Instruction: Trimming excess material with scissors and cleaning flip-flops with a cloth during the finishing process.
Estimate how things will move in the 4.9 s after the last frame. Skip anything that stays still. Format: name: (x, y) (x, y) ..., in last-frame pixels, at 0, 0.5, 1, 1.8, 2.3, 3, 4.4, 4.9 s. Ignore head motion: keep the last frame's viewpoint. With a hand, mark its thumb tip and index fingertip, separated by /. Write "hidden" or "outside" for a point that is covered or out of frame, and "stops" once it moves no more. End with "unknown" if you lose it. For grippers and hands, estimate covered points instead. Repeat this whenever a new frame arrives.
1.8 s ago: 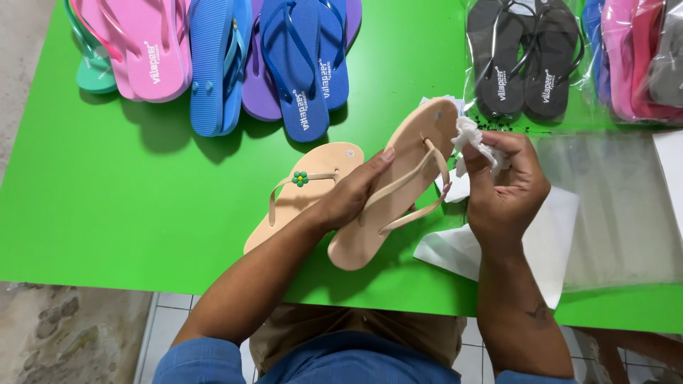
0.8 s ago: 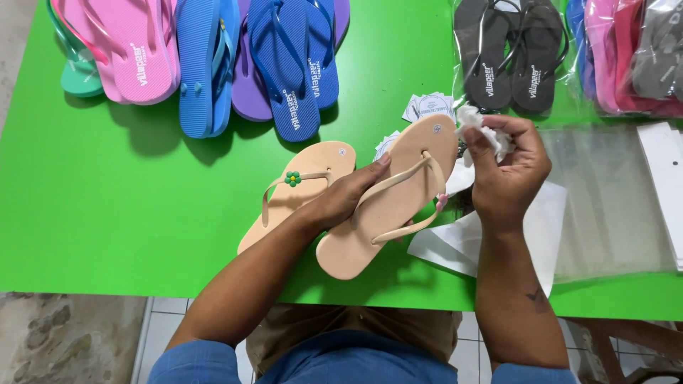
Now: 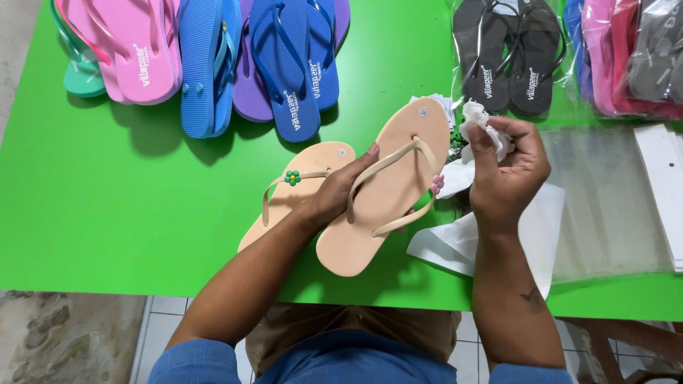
beige flip-flop with pink flower: (388, 187) (387, 178) (380, 156) (380, 158) (388, 150) (341, 129) (352, 136) (376, 154)
crumpled white cloth: (483, 128) (479, 131) (391, 176) (390, 162) (389, 176) (385, 193) (384, 182) (443, 143)
left hand: (386, 147)/(418, 170) (371, 142)/(401, 151) (353, 136)/(372, 120) (360, 143)/(379, 126) (366, 152)/(386, 127) (315, 122)/(346, 108) (318, 125)/(341, 106) (346, 125)/(385, 132)
right hand: (472, 125)/(487, 123) (469, 128)/(482, 126) (392, 171)/(398, 161) (403, 168)/(394, 158) (378, 179)/(385, 165) (378, 200)/(382, 189) (373, 186)/(380, 179) (422, 141)/(437, 137)

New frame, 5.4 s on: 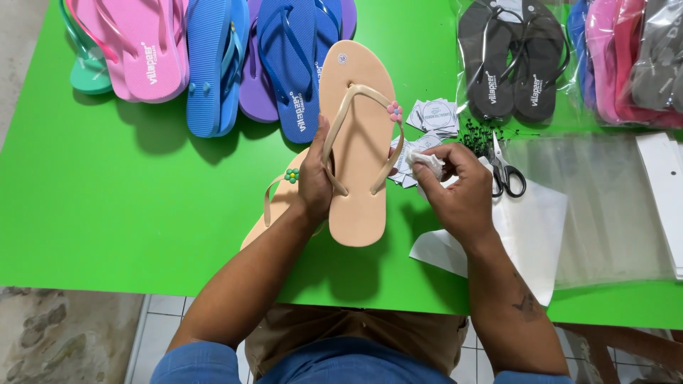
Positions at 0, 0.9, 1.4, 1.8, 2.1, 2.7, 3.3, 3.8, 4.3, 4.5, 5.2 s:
beige flip-flop with pink flower: (360, 144) (388, 183) (392, 187) (392, 188) (387, 171) (380, 159) (376, 157) (396, 174) (390, 166) (390, 169) (384, 156)
crumpled white cloth: (425, 163) (445, 154) (436, 165) (426, 187) (446, 162) (414, 168) (447, 164) (448, 149) (388, 196) (428, 163) (401, 175)
left hand: (330, 122)/(364, 115) (392, 154)/(410, 142) (399, 155)/(416, 143) (400, 157)/(416, 146) (368, 142)/(391, 136) (358, 139)/(382, 125) (352, 144)/(380, 124) (389, 159)/(403, 126) (384, 152)/(399, 120) (383, 155)/(395, 124) (381, 153)/(385, 111)
right hand: (415, 162)/(422, 157) (441, 149)/(425, 142) (422, 155)/(415, 180) (430, 154)/(431, 190) (465, 145)/(434, 153) (404, 167)/(412, 175) (468, 153)/(438, 168) (453, 158)/(455, 128) (392, 207)/(380, 190) (430, 167)/(429, 142) (414, 178)/(396, 166)

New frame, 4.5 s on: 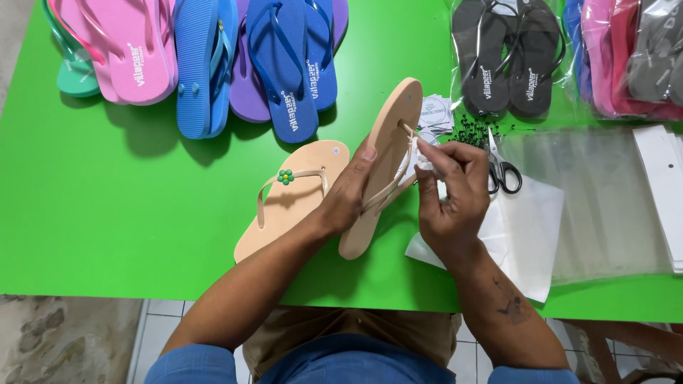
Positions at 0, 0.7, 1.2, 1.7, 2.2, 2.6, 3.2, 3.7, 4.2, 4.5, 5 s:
beige flip-flop with pink flower: (384, 169) (377, 155) (368, 151) (394, 162) (390, 162) (380, 156) (380, 158) (378, 160) (376, 160) (377, 160) (357, 150)
crumpled white cloth: (422, 162) (395, 174) (382, 197) (436, 168) (431, 165) (392, 195) (372, 204) (369, 214) (369, 221) (368, 222) (425, 164)
left hand: (377, 154)/(389, 123) (374, 153)/(378, 109) (356, 142)/(361, 107) (393, 170)/(396, 118) (392, 166)/(392, 117) (379, 154)/(378, 109) (364, 150)/(380, 112) (365, 146)/(397, 142) (358, 137)/(390, 142) (368, 140)/(399, 148) (331, 127)/(374, 132)
right hand: (424, 166)/(422, 141) (408, 177)/(390, 165) (366, 203)/(366, 187) (445, 153)/(425, 175) (440, 159)/(419, 175) (385, 198)/(384, 199) (354, 207)/(375, 206) (354, 210)/(369, 211) (356, 209)/(374, 217) (355, 210)/(372, 216) (449, 156)/(432, 163)

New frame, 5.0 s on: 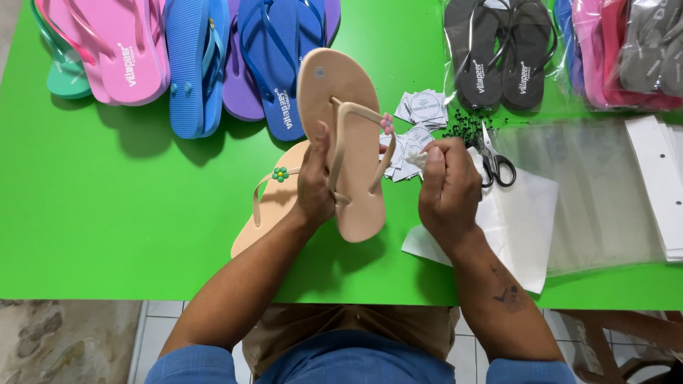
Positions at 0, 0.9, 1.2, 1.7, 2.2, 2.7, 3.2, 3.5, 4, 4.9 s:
beige flip-flop with pink flower: (350, 146) (342, 144) (365, 165) (369, 173) (371, 173) (360, 171) (362, 171) (372, 180) (374, 205) (378, 198)
crumpled white cloth: (418, 159) (412, 145) stops
small folded white cloth: (476, 164) (447, 166) (423, 168) (426, 170) (438, 145) (418, 146) (441, 139) (431, 140) (433, 155) (453, 145)
left hand: (323, 123)/(367, 128) (308, 115)/(366, 119) (355, 119)/(392, 158) (368, 127)/(395, 167) (368, 131)/(389, 170) (343, 124)/(387, 151) (349, 123)/(395, 160) (376, 152)/(393, 180) (408, 188)/(404, 202) (400, 170)/(414, 193)
right hand: (442, 150)/(426, 157) (469, 146)/(482, 153) (436, 151)/(454, 150) (424, 155)/(433, 148) (424, 148)/(440, 140) (385, 178)/(398, 147) (437, 137)/(433, 119) (422, 145)/(424, 137) (407, 153)/(429, 138) (427, 144)/(444, 132)

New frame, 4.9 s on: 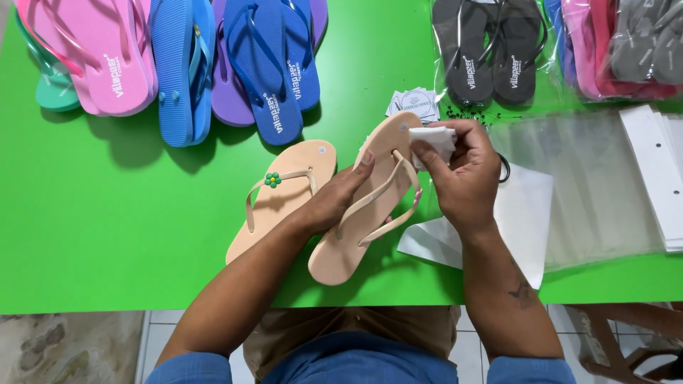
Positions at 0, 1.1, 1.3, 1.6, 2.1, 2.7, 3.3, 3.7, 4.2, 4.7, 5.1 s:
beige flip-flop with pink flower: (368, 198) (365, 189) (365, 189) (364, 190) (381, 96) (355, 85) (366, 98) (324, 75) (308, 68) (306, 70) (312, 73)
small folded white cloth: (431, 144) (416, 166) (439, 141) (426, 147) (518, 50) (480, 50) (391, 69) (354, 131) (360, 149) (381, 167) (419, 152)
left hand: (388, 169)/(406, 192) (344, 134)/(397, 169) (346, 132)/(392, 180) (340, 131)/(392, 179) (345, 65)/(417, 80) (302, 38)/(370, 30) (311, 43)/(368, 10) (254, 28)/(328, 14) (236, 25)/(304, 4) (228, 24)/(303, 5) (228, 17)/outside
right hand: (416, 142)/(433, 129) (402, 169)/(418, 158) (429, 132)/(446, 131) (414, 145)/(431, 138) (506, 39)/(530, 30) (466, 45)/(476, 37) (394, 73)/(387, 56) (366, 131)/(347, 124) (364, 161)/(358, 146) (390, 173)/(375, 165) (431, 153)/(409, 152)

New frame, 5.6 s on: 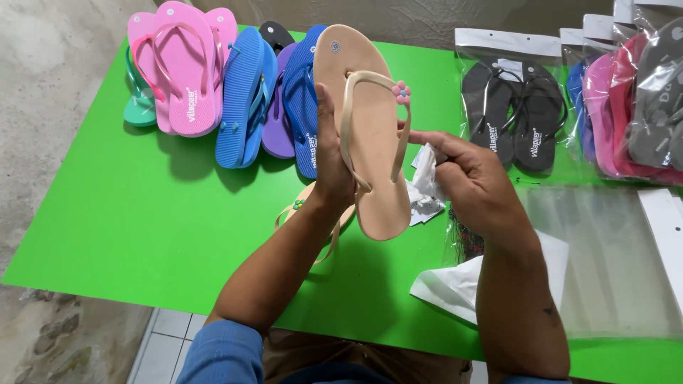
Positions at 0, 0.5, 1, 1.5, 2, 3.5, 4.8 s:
beige flip-flop with pink flower: (367, 131) (371, 133) (386, 133) (398, 149) (411, 172) (410, 175) (370, 125)
small folded white cloth: (428, 171) (375, 192) (461, 143) (445, 151) (505, 128) (534, 124) (422, 187)
left hand: (318, 91)/(394, 100) (325, 100)/(383, 94) (383, 138)/(380, 107) (389, 156)/(395, 132) (402, 180)/(426, 135) (409, 183)/(435, 125) (378, 146)/(384, 100)
right hand: (444, 167)/(409, 136) (383, 193)/(376, 152) (475, 146)/(461, 112) (420, 158)/(443, 145) (480, 128)/(509, 117) (507, 110)/(531, 118) (397, 196)/(410, 188)

